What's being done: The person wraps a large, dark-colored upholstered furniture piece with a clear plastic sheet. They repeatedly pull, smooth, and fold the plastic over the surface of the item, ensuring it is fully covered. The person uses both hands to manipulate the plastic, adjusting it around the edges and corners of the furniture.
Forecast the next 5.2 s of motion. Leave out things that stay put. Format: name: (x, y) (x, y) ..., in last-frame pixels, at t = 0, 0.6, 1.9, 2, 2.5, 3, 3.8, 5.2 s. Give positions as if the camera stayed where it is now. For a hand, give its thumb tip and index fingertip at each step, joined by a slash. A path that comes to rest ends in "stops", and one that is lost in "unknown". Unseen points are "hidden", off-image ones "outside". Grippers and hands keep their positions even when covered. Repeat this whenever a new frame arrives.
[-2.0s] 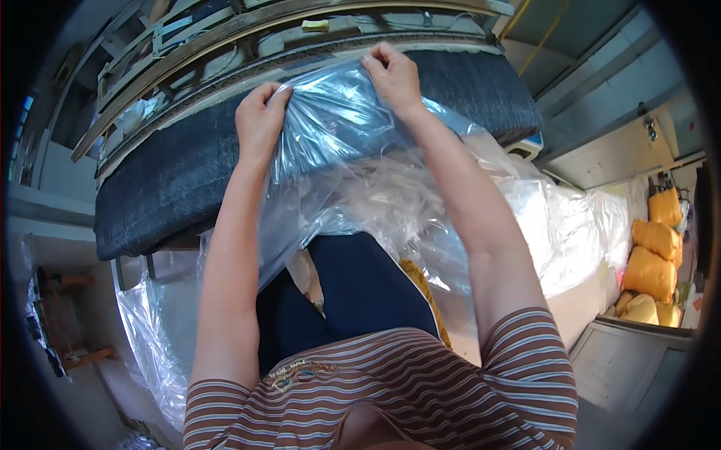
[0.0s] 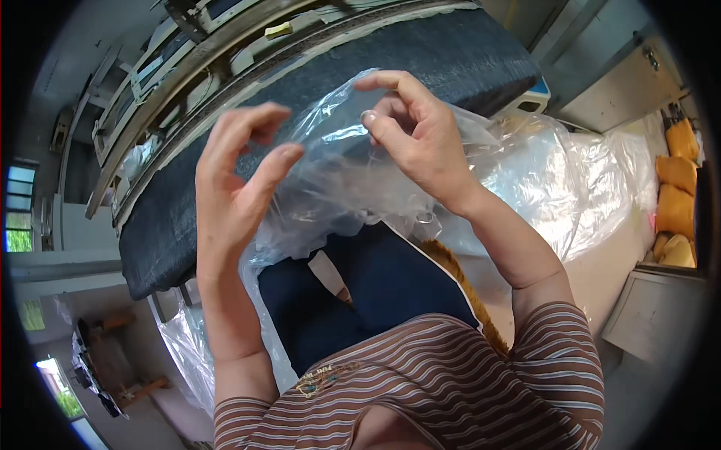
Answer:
large clear plastic sheet: (344, 174) (372, 182) (285, 263) (302, 259) (381, 174) (377, 166) (263, 233) (166, 264)
left hand: (295, 147)/(286, 124) (380, 125)/(386, 110) (133, 245)/(133, 245) (115, 264)/(114, 264) (124, 273)/(123, 274) (117, 275)/(114, 277) (115, 240)/(116, 237) (116, 236)/(118, 231)
right hand: (372, 119)/(363, 91) (423, 138)/(409, 114) (426, 233)/(430, 224) (490, 205)/(493, 200) outside (482, 20)/(489, 20) (196, 196)/(197, 196) (148, 292)/(168, 288)

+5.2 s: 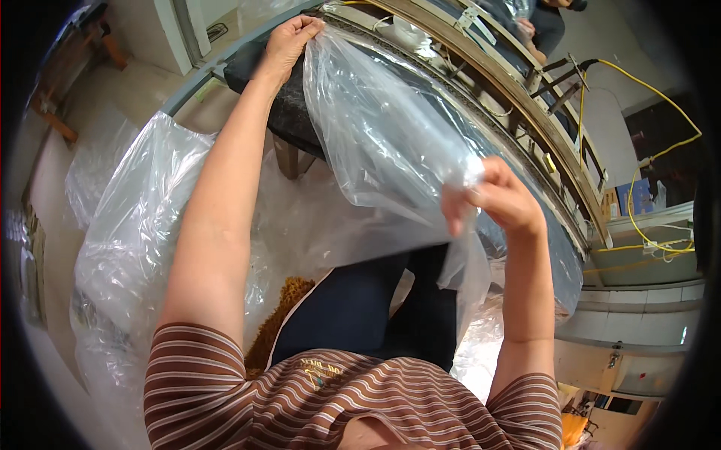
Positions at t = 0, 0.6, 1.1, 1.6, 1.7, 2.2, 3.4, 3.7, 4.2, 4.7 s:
large clear plastic sheet: (389, 146) (481, 254) (498, 291) (444, 266) (447, 267) (430, 261) (434, 203) (430, 199) (426, 196) (462, 243)
left hand: (322, 24)/(325, 25) (304, 24)/(306, 22) (288, 24)/(287, 22) (197, 16)/(201, 25) (202, 18)/(204, 28) (161, 15)/(161, 17) (323, 14)/(319, 15) (333, 14)/(326, 15) (290, 1)/(289, 6) outside
right hand: (473, 197)/(461, 211) (619, 403)/(639, 357) (616, 388)/(622, 378) (560, 304)/(580, 286) (565, 300)/(582, 282) (551, 276)/(560, 262) (584, 243)/(584, 244) (586, 246)/(587, 248) (594, 247)/(591, 245) (566, 273)/(572, 269)

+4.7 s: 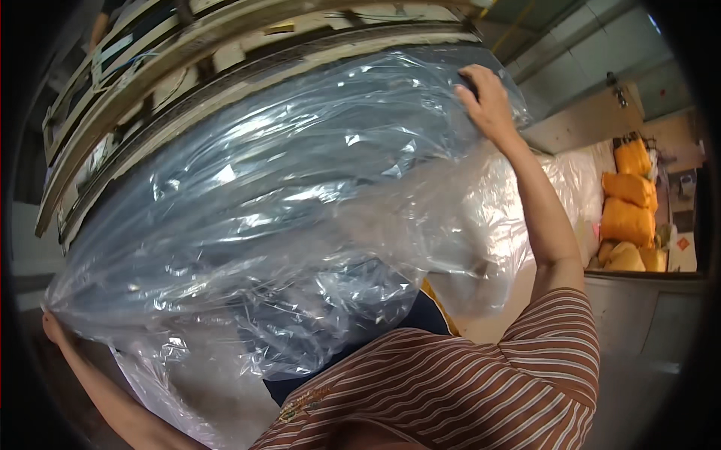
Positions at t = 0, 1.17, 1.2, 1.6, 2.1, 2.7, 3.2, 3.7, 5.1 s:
large clear plastic sheet: (304, 208) (322, 216) (325, 218) (301, 219) (290, 251) (274, 234) (266, 209) (271, 208) (236, 310)
left hand: (52, 291)/(52, 291) (116, 256)/(119, 265) (116, 256)/(120, 263) (116, 258)/(118, 263) (107, 346)/(105, 344) (86, 319)/(85, 307) (93, 185)/(98, 185) (95, 190)/(97, 200) (127, 362)/(126, 339)
right hand: (468, 84)/(472, 71) (456, 55)/(446, 49) (457, 61)/(447, 58) (418, 85)/(427, 81) (379, 77)/(391, 77) outside (389, 25)/(396, 27) (410, 17)/(427, 21) (357, 184)/(357, 175)

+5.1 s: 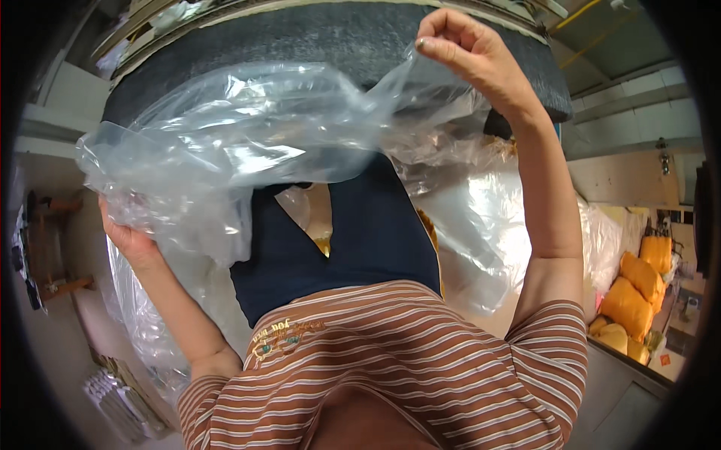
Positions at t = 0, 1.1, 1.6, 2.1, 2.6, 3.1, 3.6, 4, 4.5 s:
large clear plastic sheet: (259, 141) (368, 129) (377, 107) (383, 98) (420, 94) (411, 113) (413, 114) (463, 122) (537, 179)
left hand: (111, 194)/(122, 174) (132, 76)/(135, 72) (92, 150)/(89, 153) (149, 61)/(150, 55) (215, 40)/(212, 26) (208, 37)/(207, 24) (205, 37)/(204, 25) (254, 15)/outside (443, 179)/(456, 167)
right hand: (421, 45)/(421, 44) (580, 163)/(580, 163) (536, 62)/(551, 55) (534, 63)/(546, 57) (548, 57)/(551, 62) (529, 165)/(524, 172) (500, 204)/(498, 205) (542, 201)/(538, 197) (566, 199)/(582, 187)

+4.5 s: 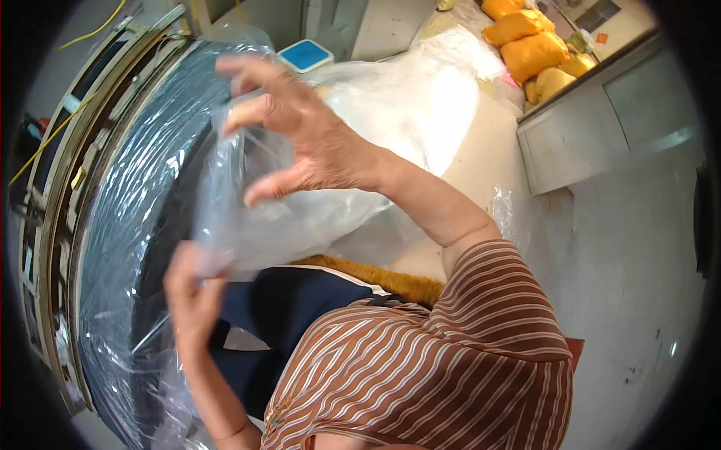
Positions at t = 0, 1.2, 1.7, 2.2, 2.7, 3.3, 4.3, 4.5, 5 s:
large clear plastic sheet: (237, 191) (160, 390) (153, 400) (154, 401) (150, 396) (151, 391) (181, 306) (180, 281) (195, 281)
left hand: (210, 279)/(205, 262) (132, 430)/(128, 428) (103, 424)/(106, 419) (131, 442)/(133, 443) outside (135, 445)/(138, 448) (124, 443)/(124, 446) (129, 444)/(130, 448) unknown
right hand: (254, 179)/(246, 151) (139, 365)/(114, 365) (126, 368)/(90, 357) (114, 351)/(114, 346) (89, 270)/(97, 254) (88, 276)/(94, 263) (316, 69)/(319, 65) (264, 25)/(258, 28) (161, 153)/(152, 141)

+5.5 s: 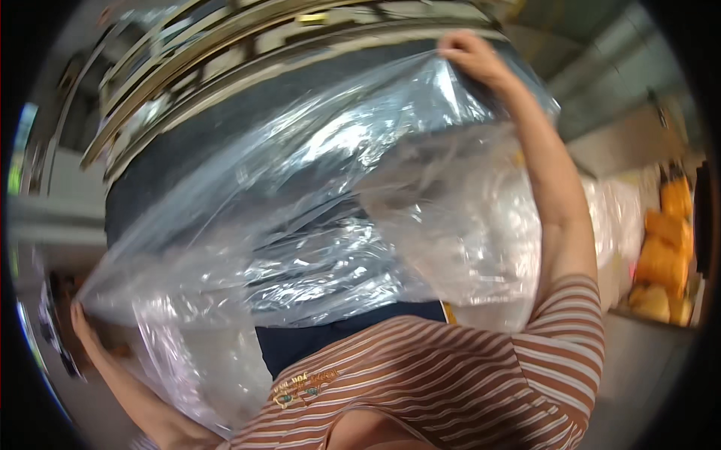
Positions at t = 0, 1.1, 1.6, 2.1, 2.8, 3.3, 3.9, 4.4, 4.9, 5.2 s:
large clear plastic sheet: (332, 202) (269, 170) (273, 178) (338, 176) (351, 187) (329, 204) (294, 175) (292, 171) (276, 187) (278, 192)
left hand: (72, 306)/(71, 301) (106, 172)/(109, 176) (120, 162)/(122, 170) (116, 185)/(110, 175) (111, 265)/(109, 260) (123, 281)/(126, 275) (122, 155)/(124, 155) (123, 159)/(123, 169) (124, 185)/(123, 182) (220, 102)/(216, 98)
right hand: (440, 47)/(442, 45) (507, 27)/(517, 32) (508, 21)/(514, 27) (442, 106)/(449, 78) (451, 91)/(457, 68) (454, 30)/(454, 35) (444, 21)/(450, 23) (459, 17)/(469, 23) (458, 47)/(470, 48) (487, 49)/(488, 29)

